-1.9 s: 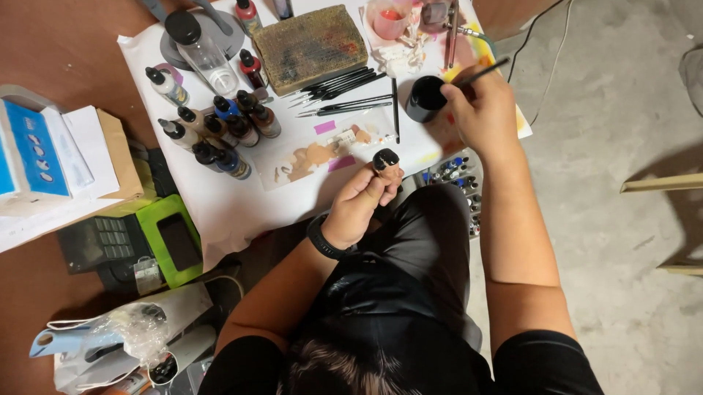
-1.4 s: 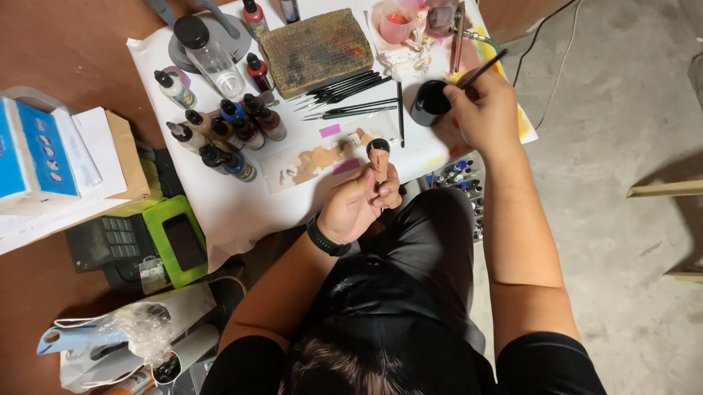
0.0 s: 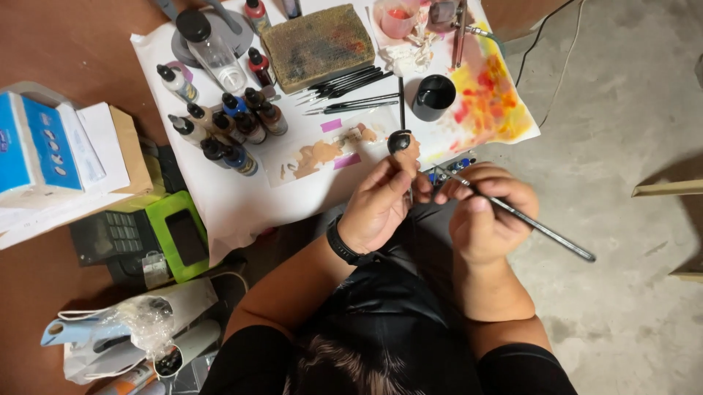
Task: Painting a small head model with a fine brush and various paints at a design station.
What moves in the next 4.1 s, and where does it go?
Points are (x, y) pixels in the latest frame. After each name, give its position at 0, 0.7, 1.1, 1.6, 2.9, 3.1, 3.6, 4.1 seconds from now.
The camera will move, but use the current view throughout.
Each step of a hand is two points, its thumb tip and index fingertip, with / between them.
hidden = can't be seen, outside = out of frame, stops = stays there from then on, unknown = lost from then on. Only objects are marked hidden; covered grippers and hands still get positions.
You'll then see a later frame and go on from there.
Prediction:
small black-haired head model on a stick: (403, 147) (404, 163) (404, 161) (404, 161) (376, 123) (377, 123) (383, 124) (398, 134)
long black fine paintbrush: (510, 210) (480, 234) (474, 232) (474, 231) (453, 77) (450, 78) (518, 79) (490, 175)
left hand: (406, 172)/(418, 169) (412, 191)/(408, 191) (412, 189)/(407, 189) (412, 187)/(407, 187) (384, 145)/(384, 143) (386, 145)/(385, 143) (391, 145)/(388, 151) (406, 156)/(403, 161)
right hand: (475, 198)/(484, 189) (440, 205)/(447, 202) (434, 199)/(440, 195) (432, 198)/(438, 193) (437, 81)/(439, 73) (442, 81)/(447, 78) (487, 81)/(488, 79) (455, 167)/(458, 160)

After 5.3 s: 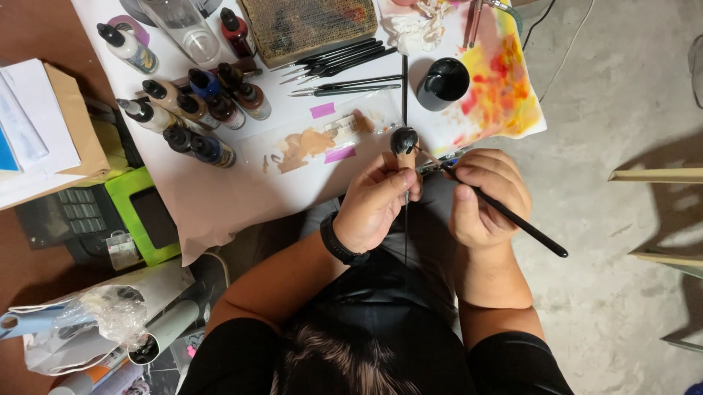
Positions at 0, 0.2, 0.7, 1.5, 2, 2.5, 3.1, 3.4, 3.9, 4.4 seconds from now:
small black-haired head model on a stick: (405, 145) (405, 145) (405, 144) (403, 145) (403, 144) (401, 143) (403, 143) (403, 147) (381, 132) (399, 136)
long black fine paintbrush: (491, 201) (493, 200) (490, 204) (486, 209) (485, 211) (477, 215) (467, 219) (540, 196) (467, 75) (573, 94)
left hand: (412, 172)/(411, 173) (412, 172)/(410, 171) (412, 172)/(408, 172) (413, 173)/(409, 172) (413, 174)/(410, 171) (415, 173)/(411, 168) (419, 174)/(409, 171) (416, 175)/(409, 174) (391, 164)/(377, 162) (400, 166)/(388, 164)
right hand: (460, 184)/(459, 175) (462, 185)/(461, 175) (458, 190)/(458, 178) (454, 192)/(454, 180) (457, 194)/(455, 182) (447, 201)/(445, 187) (437, 199)/(433, 188) (508, 170)/(505, 159) (458, 80)/(463, 75) (543, 82)/(543, 89)

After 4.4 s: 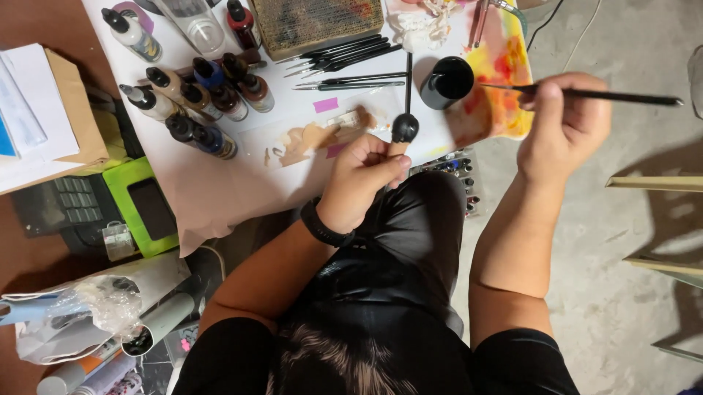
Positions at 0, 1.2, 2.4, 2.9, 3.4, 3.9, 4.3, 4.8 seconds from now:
small black-haired head model on a stick: (404, 132) (448, 174) (440, 173) stops
long black fine paintbrush: (580, 94) (519, 244) (506, 246) (500, 242) (497, 242) (501, 240) (512, 241) (516, 236)
left hand: (404, 162)/(392, 159) (452, 164)/(421, 175) (439, 161)/(407, 185) (437, 163)/(405, 185) (436, 162)/(405, 185) stops
right hand: (550, 82)/(550, 89) (494, 225)/(490, 215) (479, 220)/(478, 215) (470, 218)/(471, 212) (466, 217)/(467, 211) (471, 214)/(472, 210) (484, 215)/(482, 211) (489, 211)/(487, 206)

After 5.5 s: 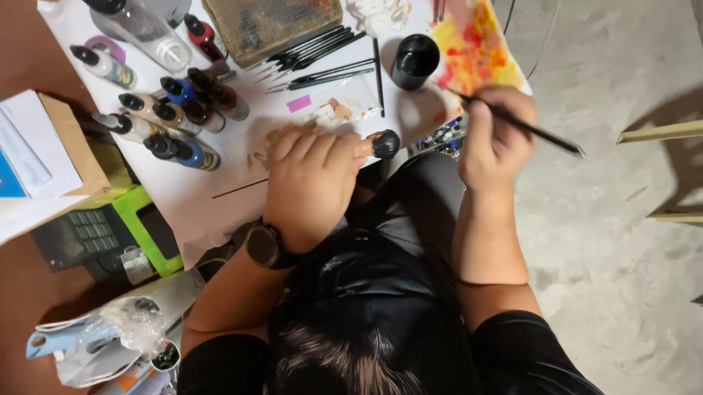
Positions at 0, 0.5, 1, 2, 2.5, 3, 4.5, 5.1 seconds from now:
small black-haired head model on a stick: (382, 145) (339, 121) (333, 110) (388, 128) stops
long black fine paintbrush: (509, 117) (438, 42) (485, 34) (444, 222) (424, 219) stops
left hand: (372, 150)/(354, 137) (333, 144)/(345, 151) (326, 137)/(342, 133) (391, 158)/(409, 149) (389, 157)/(407, 146) (389, 154)/(404, 149) (392, 158)/(405, 154) (393, 156)/(409, 146)
right hand: (482, 100)/(480, 100) (429, 51)/(435, 45) (460, 43)/(456, 40) (412, 207)/(426, 195) (395, 199)/(407, 191) (393, 193)/(403, 186) (397, 193)/(406, 184) (399, 195)/(408, 185)

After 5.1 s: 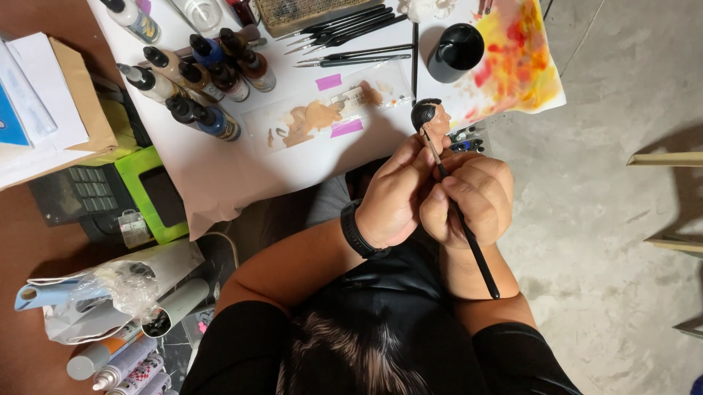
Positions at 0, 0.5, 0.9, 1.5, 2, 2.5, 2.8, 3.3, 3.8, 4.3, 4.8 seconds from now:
small black-haired head model on a stick: (431, 118) (432, 120) (433, 120) (433, 119) (433, 119) (395, 101) (388, 88) (387, 85) (387, 87) (387, 88) (409, 87)
long black fine paintbrush: (459, 212) (461, 213) (464, 214) (464, 211) (462, 209) (554, 114) (506, 45) (495, 35) (505, 25) (509, 25) (539, 149)
left hand: (430, 147)/(447, 138) (428, 148)/(449, 139) (429, 150)/(449, 139) (430, 148)/(449, 137) (429, 147)/(447, 142) (396, 129)/(401, 139) (395, 110)/(396, 115) (391, 110)/(396, 112) (393, 111)/(404, 109) (394, 110)/(406, 95) (411, 115)/(422, 113)
right hand: (434, 187)/(444, 179) (438, 189)/(449, 182) (438, 192)/(451, 185) (437, 187)/(448, 180) (437, 185)/(447, 180) (537, 99)/(540, 98) (485, 42)/(481, 39) (483, 41)/(479, 38) (479, 27)/(480, 21) (484, 25)/(484, 22) (498, 143)/(508, 134)

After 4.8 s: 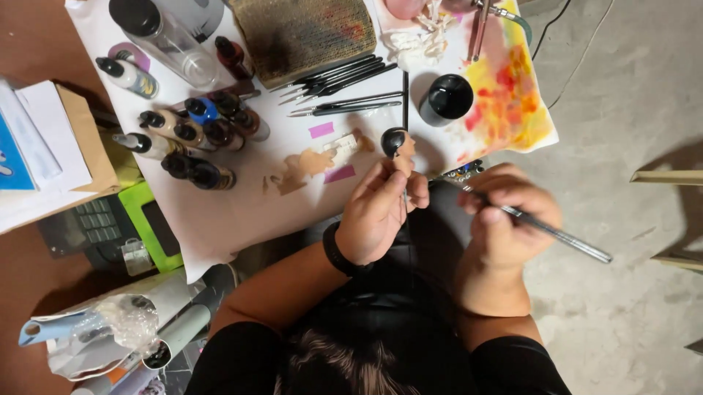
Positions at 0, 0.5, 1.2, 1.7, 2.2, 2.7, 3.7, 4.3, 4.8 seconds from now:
small black-haired head model on a stick: (398, 146) (404, 160) stops
long black fine paintbrush: (525, 217) (471, 256) (454, 256) (456, 257) (454, 255) (457, 258) (447, 257) (456, 259) (454, 256)
left hand: (400, 173)/(411, 169) (408, 191)/(417, 187) stops
right hand: (484, 210)/(494, 199) (434, 231)/(446, 220) (422, 229)/(431, 219) (421, 229)/(430, 219) (422, 225)/(428, 217) (422, 232)/(429, 222) (413, 227)/(419, 218) (423, 234)/(429, 222) (420, 226)/(426, 217)

